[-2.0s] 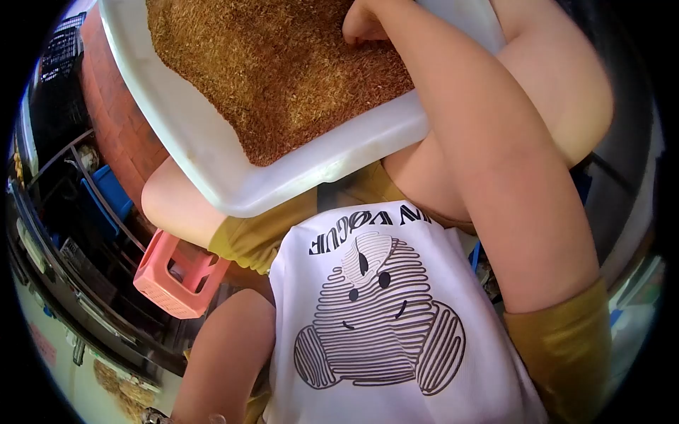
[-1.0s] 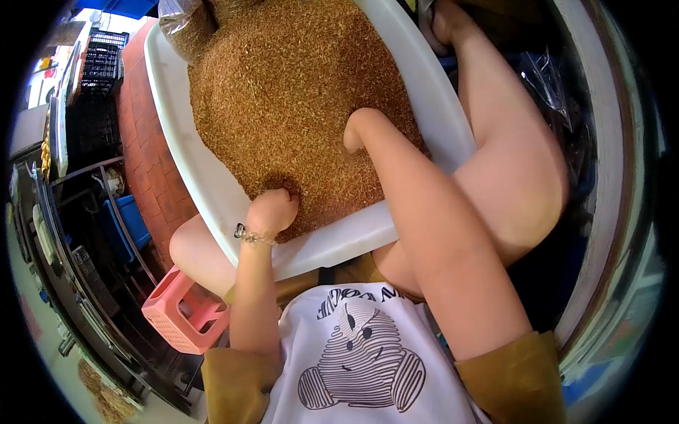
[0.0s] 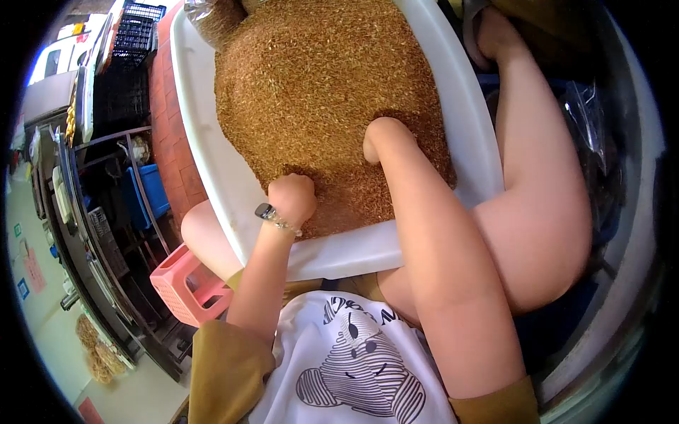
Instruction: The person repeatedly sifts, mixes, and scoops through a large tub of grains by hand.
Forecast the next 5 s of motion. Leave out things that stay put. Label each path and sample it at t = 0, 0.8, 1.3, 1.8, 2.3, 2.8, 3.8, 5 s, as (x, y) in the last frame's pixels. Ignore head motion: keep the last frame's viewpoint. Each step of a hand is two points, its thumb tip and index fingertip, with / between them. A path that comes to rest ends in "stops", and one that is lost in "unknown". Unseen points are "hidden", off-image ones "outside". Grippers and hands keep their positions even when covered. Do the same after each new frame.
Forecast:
brown grains: (331, 117) (327, 105) (325, 109) (297, 114) (280, 117) (279, 118) (275, 135) (266, 153)
left hand: (305, 194)/(300, 198) (232, 43)/(236, 30) (295, 27)/(282, 7) (279, 30)/(252, 10) (287, 33)/(257, 15) (296, 34)/(269, 12) (310, 31)/(284, 10) (337, 29)/(312, 7)
right hand: (385, 162)/(391, 163) (375, 168)/(390, 159) (378, 173)/(396, 166) (371, 175)/(396, 166) (352, 128)/(370, 132) (286, 36)/(283, 25) (256, 47)/(250, 35) (213, 144)/(216, 142)

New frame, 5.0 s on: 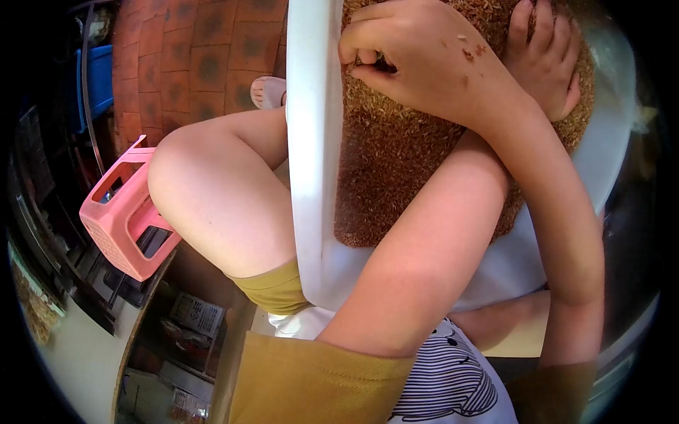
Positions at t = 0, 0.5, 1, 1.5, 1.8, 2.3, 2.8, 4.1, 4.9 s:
brown grains: (430, 122) (445, 116) (462, 85) (474, 78) (472, 70) (477, 87) (462, 83) (482, 72) (485, 77)
left hand: (577, 79)/(574, 36) (577, 80)/(576, 42) (525, 151)/(543, 120) (505, 166)/(524, 143) (512, 148)/(512, 121) (507, 147)/(511, 118) (492, 142)/(504, 115) (502, 154)/(508, 123) (514, 152)/(515, 120)
right hand: (368, 57)/(377, 55) (445, 26)/(441, 16) (551, 7)/outside outside outside outside outside (387, 154)/(354, 124) (380, 133)/(367, 95)

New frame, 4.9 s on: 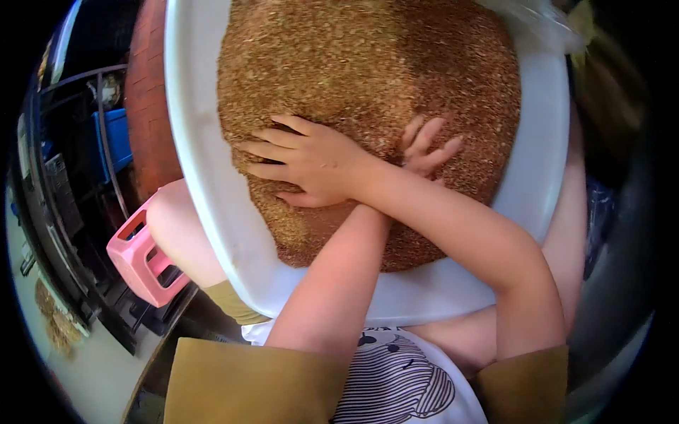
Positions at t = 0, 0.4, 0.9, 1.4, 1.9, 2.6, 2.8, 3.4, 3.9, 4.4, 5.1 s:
brown grains: (366, 117) (387, 115) (377, 104) (382, 112) (374, 115) (380, 117) (380, 117) (360, 191) (350, 225) (336, 291) (341, 341)
left hand: (453, 182)/(455, 143) (459, 182)/(460, 144) (431, 153)/(430, 142) (425, 203)/(419, 173) (411, 179)/(416, 163) (386, 169)/(383, 140) (384, 174)/(383, 147) (336, 183)/(331, 167) (327, 183)/(327, 169) (304, 191)/(304, 180) (285, 164)/(300, 145)
right hand: (281, 197)/(257, 171) (281, 180)/(279, 156) (285, 181)/(281, 158) (401, 131)/(406, 118) (404, 220)/(423, 151) (314, 314)/(259, 321) (314, 311)/(269, 317) (311, 280)/(323, 267) (329, 293)/(336, 287) (314, 290)/(315, 284) (305, 284)/(299, 260)

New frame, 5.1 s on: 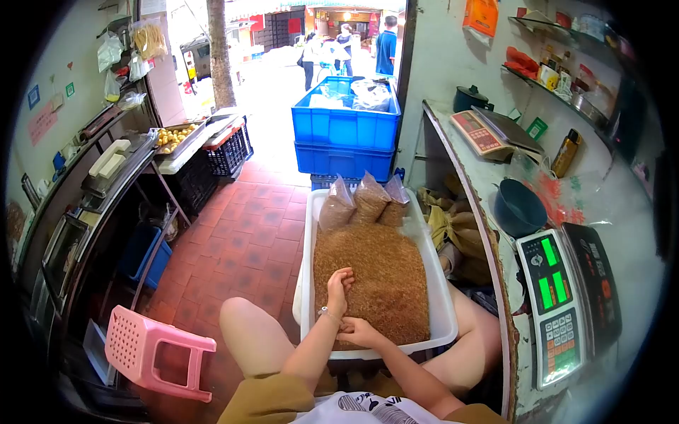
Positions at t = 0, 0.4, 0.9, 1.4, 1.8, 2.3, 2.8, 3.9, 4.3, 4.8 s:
brown grains: (370, 281) (364, 271) (364, 271) (364, 271) (364, 271) (364, 271) (364, 271) (344, 312) stops
left hand: (344, 274)/(349, 269) (359, 273)/(362, 268) (373, 286)/(371, 281) (373, 288)/(371, 276) (385, 275)/(387, 269) (347, 350)/(347, 345) (323, 356)/(327, 352) (318, 275)/(324, 272) stops
right hand: (338, 335)/(335, 326) (353, 317)/(358, 314) (325, 320)/(324, 313) (346, 319)/(351, 307) (345, 326)/(347, 316) (392, 332)/(402, 337) (386, 347)/(391, 353) (333, 320)/(329, 315) (330, 325)/(326, 319) (329, 325)/(328, 321)

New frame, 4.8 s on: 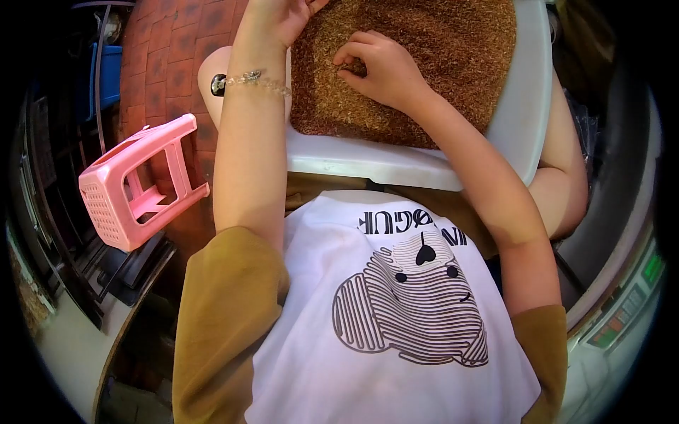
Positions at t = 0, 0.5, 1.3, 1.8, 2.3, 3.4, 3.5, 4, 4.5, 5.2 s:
brown grains: (403, 64) (399, 62) (409, 81) (414, 84) (454, 62) (456, 13) (460, 12) (454, 22) (486, 16) (442, 32)
left hand: outside outside (347, 2)/outside (370, 18)/(357, 12) outside (395, 34)/(393, 47) (394, 35)/(391, 47) (397, 34)/(385, 45) outside (361, 64)/(356, 76)
right hand: (347, 72)/(345, 63) (345, 71)/(347, 67) (465, 16)/(467, 11) (434, 24)/(421, 30) (469, 9)/(459, 4) (420, 50)/(413, 53) (421, 46)/(415, 49) (424, 47)/(411, 54) (468, 2)/outside (436, 72)/(431, 81)

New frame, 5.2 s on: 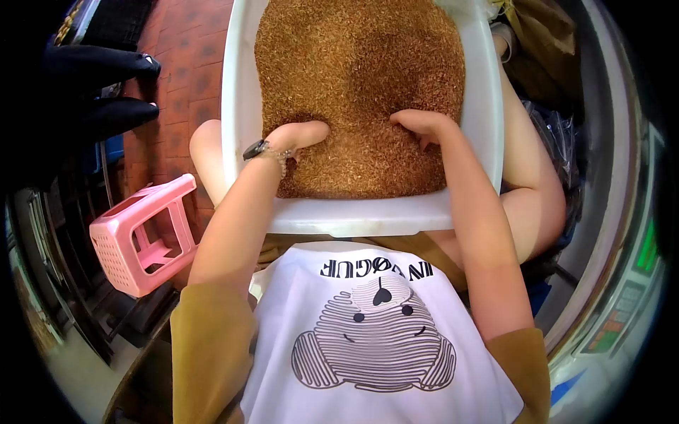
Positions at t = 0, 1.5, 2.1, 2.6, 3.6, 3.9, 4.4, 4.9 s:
brown grains: (359, 101) (358, 99) (358, 101) (358, 94) (361, 86) stops
left hand: (323, 128)/(322, 138) (315, 130)/(307, 128) (289, 121)/(315, 132) (321, 124)/(328, 136) (342, 95)/(354, 102) (327, 74)/(346, 84) (316, 136)/(313, 136) (329, 115)/(355, 122)
right hand: (389, 123)/(390, 130) (396, 126)/(404, 130) (375, 127)/(382, 128) (368, 132)/(366, 141) (379, 101)/(368, 115) (405, 78)/(394, 84) (401, 135)/(404, 138) (376, 115)/(356, 123)

